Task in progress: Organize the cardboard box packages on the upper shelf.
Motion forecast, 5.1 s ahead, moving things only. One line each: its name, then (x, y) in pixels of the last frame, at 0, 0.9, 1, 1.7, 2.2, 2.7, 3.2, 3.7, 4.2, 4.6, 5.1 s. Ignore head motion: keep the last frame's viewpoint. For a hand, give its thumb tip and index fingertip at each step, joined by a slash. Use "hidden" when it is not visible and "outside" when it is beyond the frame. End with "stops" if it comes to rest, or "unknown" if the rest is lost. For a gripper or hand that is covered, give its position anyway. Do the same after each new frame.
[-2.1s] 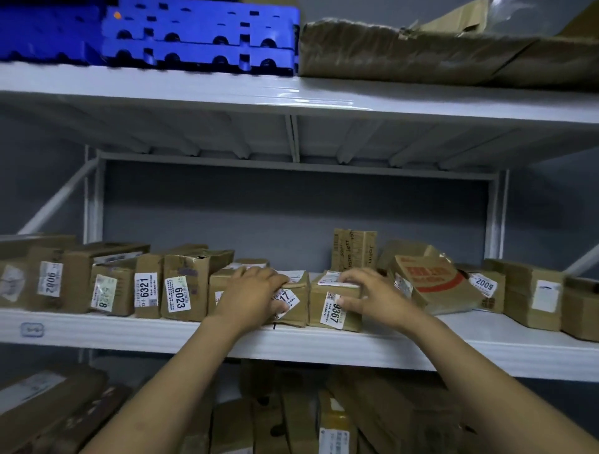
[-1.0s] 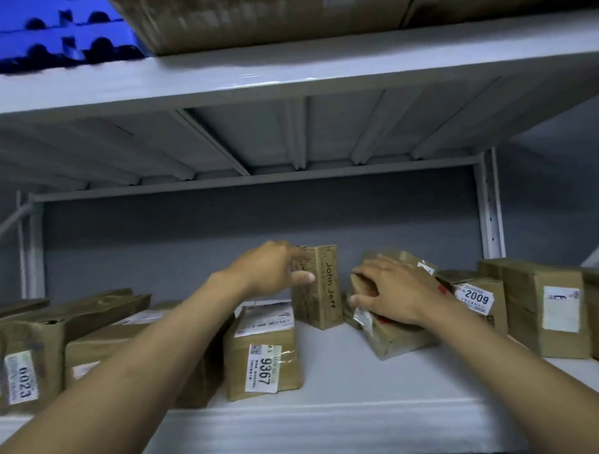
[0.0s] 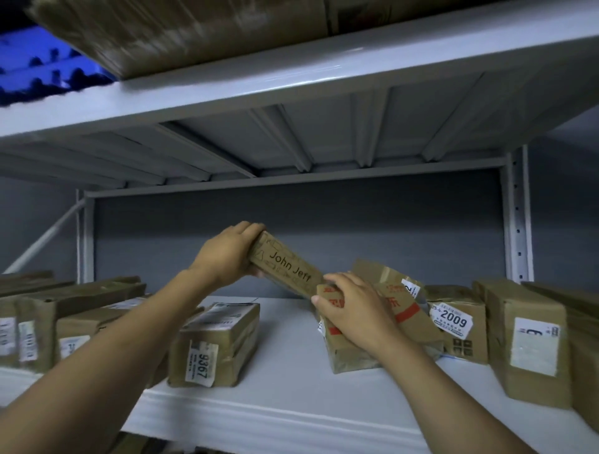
John Jeff patterned cardboard box: (285, 266) (285, 308) (296, 328) (331, 338) (299, 316) (265, 372) (285, 321) (301, 322) (294, 357) (282, 347) (256, 339)
left hand: (263, 272)/(263, 224) (243, 338)/(230, 266) (251, 361)/(232, 267) (290, 380)/(258, 304) (271, 407)/(228, 333) (211, 346)/(186, 248) (205, 305)/(209, 274) (276, 267)/(265, 269) (270, 291)/(285, 300) (228, 316)/(233, 285) (194, 353)/(211, 308)
right hand: (312, 293)/(321, 271) (325, 346)/(365, 284) (338, 373)/(374, 286) (384, 311)/(383, 295) (297, 315)/(364, 273) (262, 440)/(286, 291) (295, 405)/(317, 280) (318, 355)/(323, 308) (298, 346)/(298, 304) (264, 360)/(279, 296) (238, 354)/(257, 291)

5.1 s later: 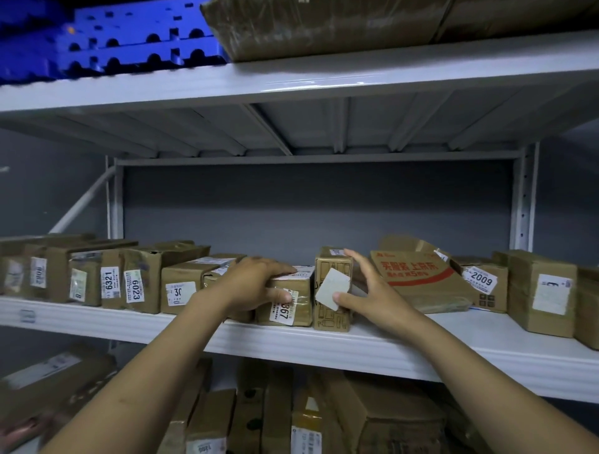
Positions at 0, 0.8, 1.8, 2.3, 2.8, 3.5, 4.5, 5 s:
cardboard box with red print: (421, 280) (421, 280) (422, 280) (430, 261) (459, 276) (460, 268) (437, 285) (389, 293)
left hand: (293, 295)/(296, 263) (299, 279)/(297, 234) (422, 275)/(392, 270) (416, 291)/(368, 245) (432, 261)/(419, 250) (449, 288)/(425, 235) (434, 261)/(404, 230) (359, 278)/(348, 236)
right hand: (333, 295)/(342, 249) (331, 293)/(349, 240) (469, 311)/(455, 288) (485, 278)/(491, 251) (491, 302)/(493, 257) (493, 289)/(517, 242) (444, 297)/(453, 248) (392, 291)/(394, 244)

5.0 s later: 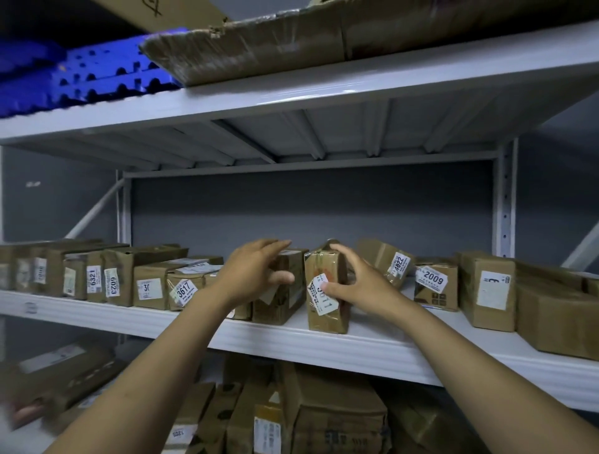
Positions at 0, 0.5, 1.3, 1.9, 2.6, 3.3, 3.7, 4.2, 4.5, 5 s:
cardboard box with red print: (328, 289) (302, 288) (308, 279) stops
thin flat cardboard box: hidden hidden (355, 281) (363, 280) (358, 283) (364, 299) (381, 306) (413, 308) (409, 311) (387, 290)
left hand: (293, 274)/(289, 236) (280, 289)/(279, 247) (318, 267)/(322, 226) (381, 293)/(366, 274) (405, 311)/(386, 291) (396, 307)/(356, 303) (392, 322)/(378, 305) (417, 317)/(384, 276) (422, 323)/(396, 268) (350, 276)/(346, 259)
right hand: (319, 286)/(329, 243) (294, 280)/(306, 241) (366, 303)/(361, 274) (413, 292)/(407, 265) (422, 292)/(419, 271) (431, 328)/(426, 329) (423, 338)/(412, 298) (418, 333)/(437, 326) (419, 319)/(416, 303) (417, 290)/(442, 259)

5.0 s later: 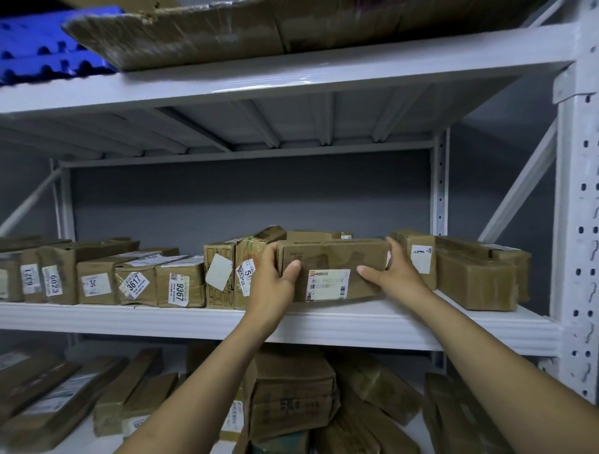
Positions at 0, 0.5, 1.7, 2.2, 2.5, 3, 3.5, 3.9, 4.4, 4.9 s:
thin flat cardboard box: (332, 270) (361, 281) (277, 281) stops
cardboard box labeled 4822: (316, 237) (316, 237) (316, 237) (316, 237) (316, 237) (318, 253) (317, 256) (335, 255) (332, 242) (325, 270)
left hand: (295, 258)/(292, 244) (354, 284)/(336, 234) (260, 278)/(259, 225) (267, 275)/(262, 223) (304, 257)/(305, 227) (354, 253)/(347, 233) (337, 243)/(344, 228) (361, 238)/(342, 235) (364, 234)/(340, 223) (380, 265)/(345, 240)
right hand: (357, 268)/(379, 239) (359, 285)/(368, 232) (265, 289)/(274, 239) (273, 293)/(285, 237) (327, 288)/(324, 262) (400, 258)/(393, 233) (388, 252)/(385, 234) (384, 252)/(383, 240) (389, 251)/(382, 232) (377, 293)/(371, 243)

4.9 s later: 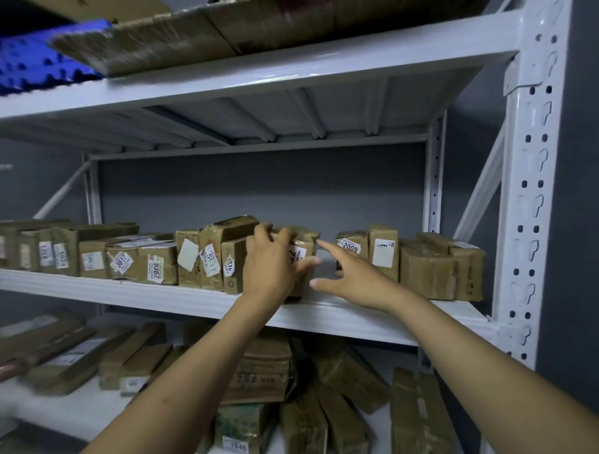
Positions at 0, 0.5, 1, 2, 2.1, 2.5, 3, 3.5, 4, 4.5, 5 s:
cardboard box labeled 4822: (295, 260) (284, 265) (268, 261) (268, 261) (271, 260) (297, 266) (308, 262) (275, 265) (264, 261) (262, 262) (271, 262)
left hand: (316, 255)/(291, 231) (236, 250)/(239, 213) (233, 261)/(229, 216) (236, 263)/(235, 216) (238, 261)/(237, 220) (279, 275)/(277, 233) (294, 266)/(276, 211) (250, 242)/(256, 214) (230, 264)/(235, 231) (232, 264)/(237, 226) (320, 242)/(321, 210)
right hand: (306, 281)/(314, 235) (282, 252)/(291, 241) (256, 248)/(274, 230) (259, 262)/(275, 233) (267, 260)/(281, 244) (307, 251)/(320, 255) (299, 269)/(324, 242) (270, 267)/(286, 232) (258, 263)/(275, 230) (255, 267)/(278, 226) (354, 261)/(356, 243)

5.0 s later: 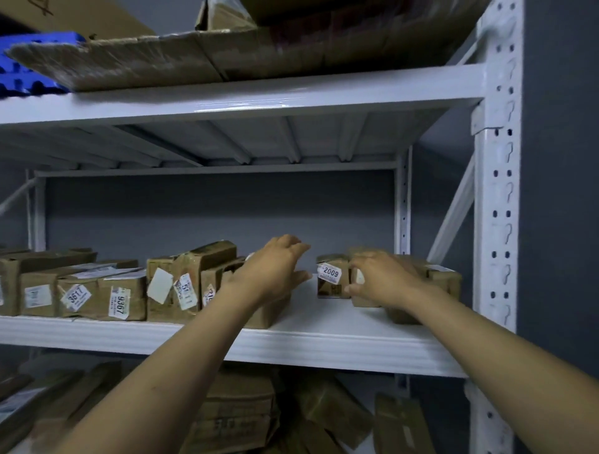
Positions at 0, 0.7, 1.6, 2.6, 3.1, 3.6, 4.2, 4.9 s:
small cardboard box labeled 2009: (333, 276) (336, 275) (330, 271) (310, 295) (302, 302) (300, 300) (280, 296) (280, 296)
left hand: (311, 269)/(310, 236) (344, 279)/(345, 252) (351, 278)/(316, 244) (314, 310)/(277, 265) (255, 286)/(258, 252) (256, 286)/(258, 254) (364, 264)/(363, 238) (368, 260)/(347, 244)
right hand: (344, 287)/(345, 269) (367, 270)/(364, 243) (353, 275)/(355, 256) (301, 307)/(307, 270) (290, 300)/(301, 271) (285, 301)/(298, 268) (396, 296)/(397, 274) (404, 300)/(399, 273)

